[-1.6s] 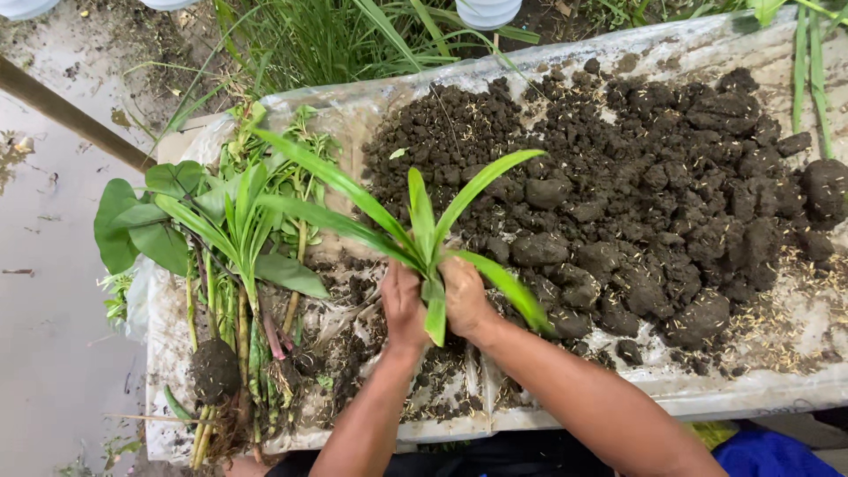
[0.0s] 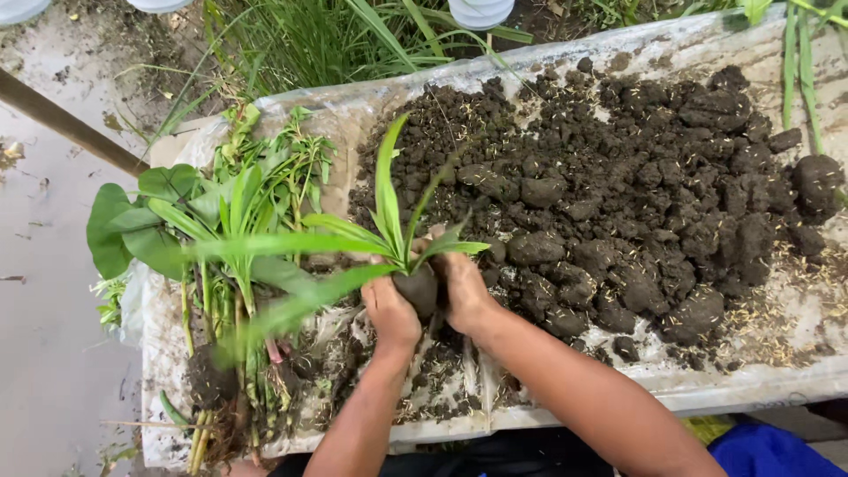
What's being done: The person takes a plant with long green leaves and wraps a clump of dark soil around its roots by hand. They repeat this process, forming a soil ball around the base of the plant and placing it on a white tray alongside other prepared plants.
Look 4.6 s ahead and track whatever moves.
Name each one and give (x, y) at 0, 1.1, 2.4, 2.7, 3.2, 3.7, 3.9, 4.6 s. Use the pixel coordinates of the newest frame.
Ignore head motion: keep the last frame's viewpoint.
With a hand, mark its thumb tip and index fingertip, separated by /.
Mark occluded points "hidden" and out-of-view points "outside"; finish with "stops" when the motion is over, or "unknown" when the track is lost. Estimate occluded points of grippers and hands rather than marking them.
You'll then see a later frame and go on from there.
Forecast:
long-leaved green plant with soil ball: (404, 258) (421, 264) (405, 263) (367, 247) (370, 248) (367, 247) (357, 249) (326, 233)
left hand: (391, 284)/(400, 282) (403, 267)/(407, 245) (382, 267)/(404, 261) (328, 238)/(389, 244) (337, 234)/(382, 251) (333, 234)/(374, 251) (324, 237)/(367, 250) (343, 247)/(338, 234)
right hand: (434, 238)/(410, 253) (427, 246)/(406, 239) (449, 275)/(442, 258) (385, 281)/(368, 234) (377, 324)/(384, 238) (384, 324)/(381, 244) (379, 324)/(382, 248) (385, 295)/(389, 249)

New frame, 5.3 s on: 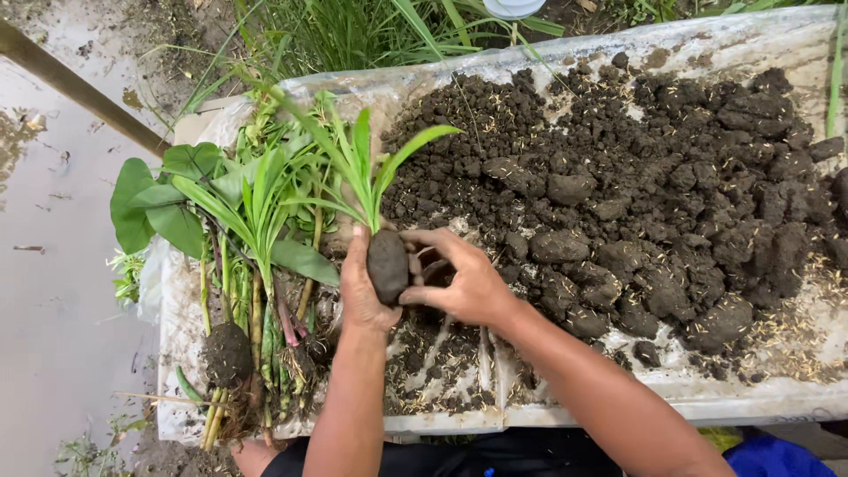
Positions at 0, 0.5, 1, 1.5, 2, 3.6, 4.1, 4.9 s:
long-leaved green plant with soil ball: (375, 228) (382, 232) (382, 226) (366, 235) (378, 237) (441, 251) (419, 240) outside
left hand: (356, 221)/(395, 234) (356, 228)/(398, 234) (394, 230)/(387, 219) (350, 233)/(387, 234) (360, 233)/(398, 242) (441, 270)/(407, 211) (408, 274)/(405, 254) unknown
right hand: (401, 298)/(407, 231) (398, 305)/(410, 224) (404, 295)/(410, 230) (414, 295)/(408, 227) (407, 314)/(403, 225) (472, 228)/(437, 265) (437, 254)/(420, 237) outside

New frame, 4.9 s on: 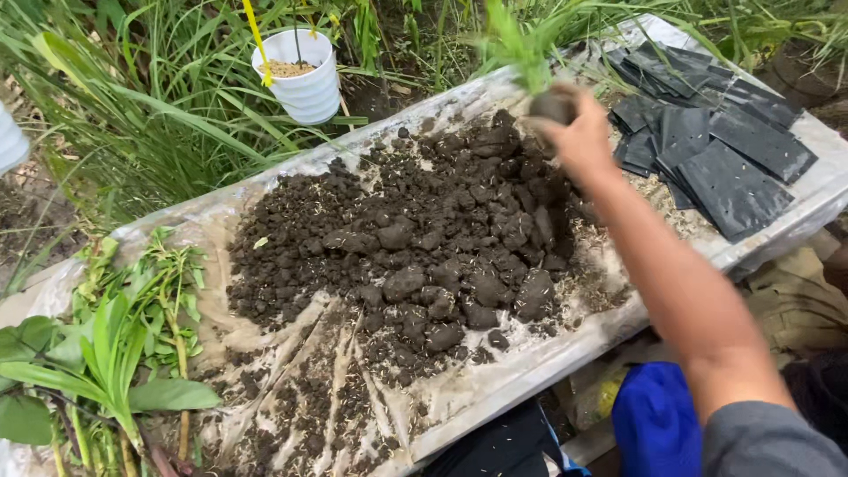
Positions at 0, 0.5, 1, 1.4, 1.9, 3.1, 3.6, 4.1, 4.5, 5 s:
long-leaved green plant with soil ball: (541, 86) (579, 111) hidden hidden hidden (591, 123) stops
long-leaved green plant with bare roots: (114, 395) (114, 395) (114, 395) (114, 395) (110, 420) (250, 339) (222, 340) (227, 347) (213, 355) (208, 354)
dark soil lump: hidden hidden hidden hidden hidden hidden hidden (389, 246) (435, 192) hidden
right hand: (530, 128)/(552, 89) (581, 138)/(594, 114) unknown

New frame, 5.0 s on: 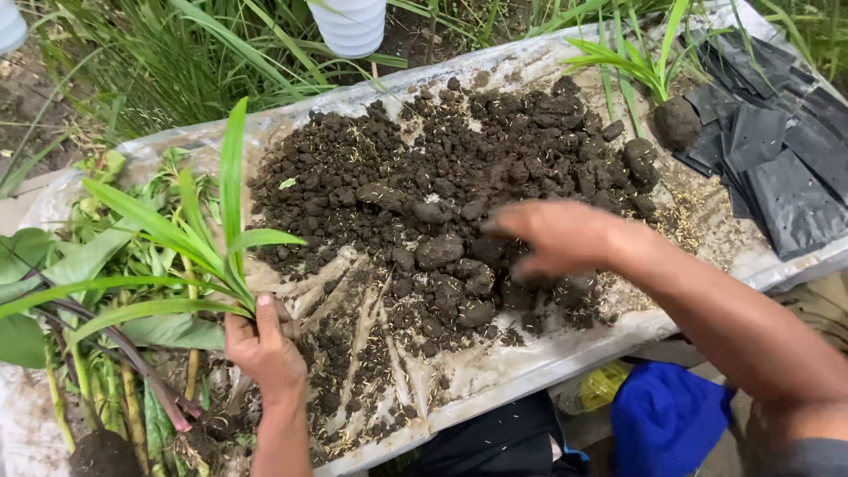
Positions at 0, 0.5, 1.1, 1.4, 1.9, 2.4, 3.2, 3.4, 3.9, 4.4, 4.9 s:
long-leaved green plant with bare roots: (232, 282) (252, 275) (254, 271) (250, 276) (245, 281) (248, 277) (247, 282) (241, 280) (262, 272) stops
handful of dark soil: hidden hidden hidden (527, 170) (493, 183) (391, 240) (356, 287) (346, 299) (368, 289) (370, 281) (353, 278)
left hand: (265, 297)/(263, 302) (282, 289)/(281, 293) (288, 289)/(286, 292) (282, 292)/(282, 297) (276, 297)/(277, 301) (274, 295)/(267, 284) (272, 298)/(281, 292) (258, 304)/(273, 284) (279, 301)/(268, 280) (287, 294)/(280, 280) (290, 297)/(278, 281)
right hand: (515, 271)/(476, 217) (520, 277)/(498, 232) (519, 242)/(499, 223) (515, 170)/(510, 155) (480, 146)/(494, 167) (376, 233)/(374, 213) (335, 271)/(344, 288) (329, 286)/(323, 276) (352, 258)/(340, 267) (346, 253)/(357, 271) (336, 276)/(341, 270)

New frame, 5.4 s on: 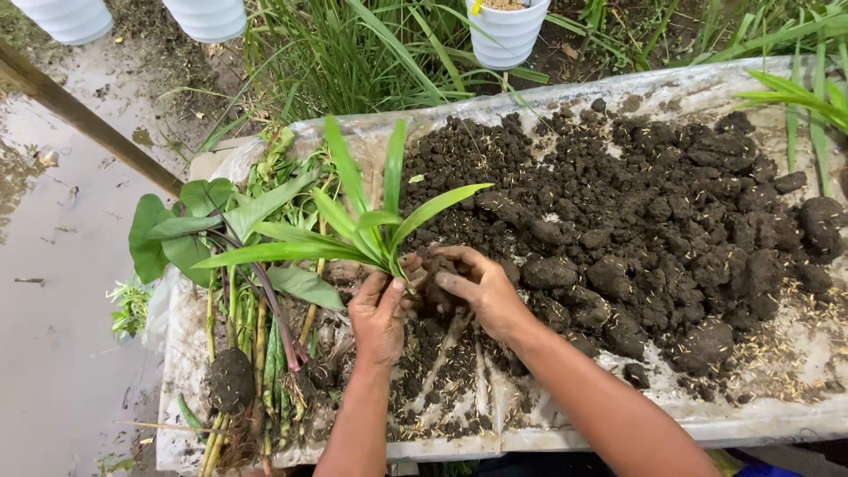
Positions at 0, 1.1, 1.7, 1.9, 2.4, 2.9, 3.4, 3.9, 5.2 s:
long-leaved green plant with bare roots: (382, 252) (382, 256) (389, 255) (386, 252) (374, 257) (375, 255) (383, 257) (380, 259) (398, 267)
handful of dark soil: (441, 281) (425, 276) (429, 272) (426, 274) (465, 274) (466, 272) (461, 265) (422, 267) (427, 283)
left hand: (399, 283)/(393, 268) (408, 276)/(395, 262) (412, 273)/(399, 259) (410, 276)/(400, 261) (395, 277)/(384, 260) (395, 279)/(386, 262) (402, 283)/(393, 266) (411, 270)/(395, 254) (427, 286)/(412, 255)
right hand: (432, 284)/(434, 254) (426, 294)/(428, 249) (422, 297)/(434, 248) (422, 290)/(429, 252) (461, 266)/(459, 243) (472, 251)/(459, 245) (440, 268)/(448, 252) (428, 284)/(428, 248) (419, 292)/(426, 254)

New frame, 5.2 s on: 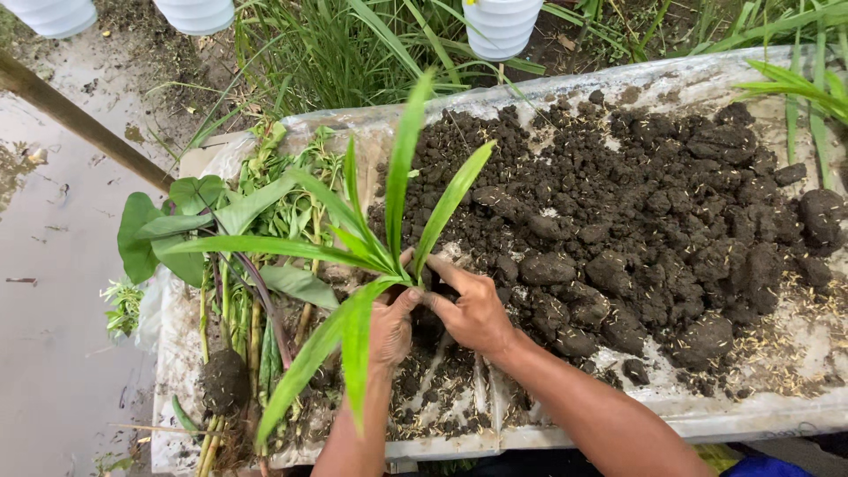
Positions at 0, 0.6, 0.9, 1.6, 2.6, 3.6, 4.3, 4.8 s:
long-leaved green plant with bare roots: (395, 265) (371, 281) (362, 277) (355, 265) (348, 279) (348, 268) (325, 268) (345, 270)
left hand: (424, 284)/(409, 253) (430, 277)/(423, 248) (427, 270)/(408, 255) (384, 277)/(392, 269) (404, 270)/(390, 264) (400, 262)/(392, 242) (370, 262)/(369, 280) (393, 262)/(390, 268)
right hand: (417, 290)/(423, 252) (406, 316)/(407, 277) (402, 308)/(408, 270) (405, 302)/(403, 268) (405, 304)/(406, 296) (402, 304)/(403, 279) (429, 312)/(427, 295) (633, 234)/(656, 176)

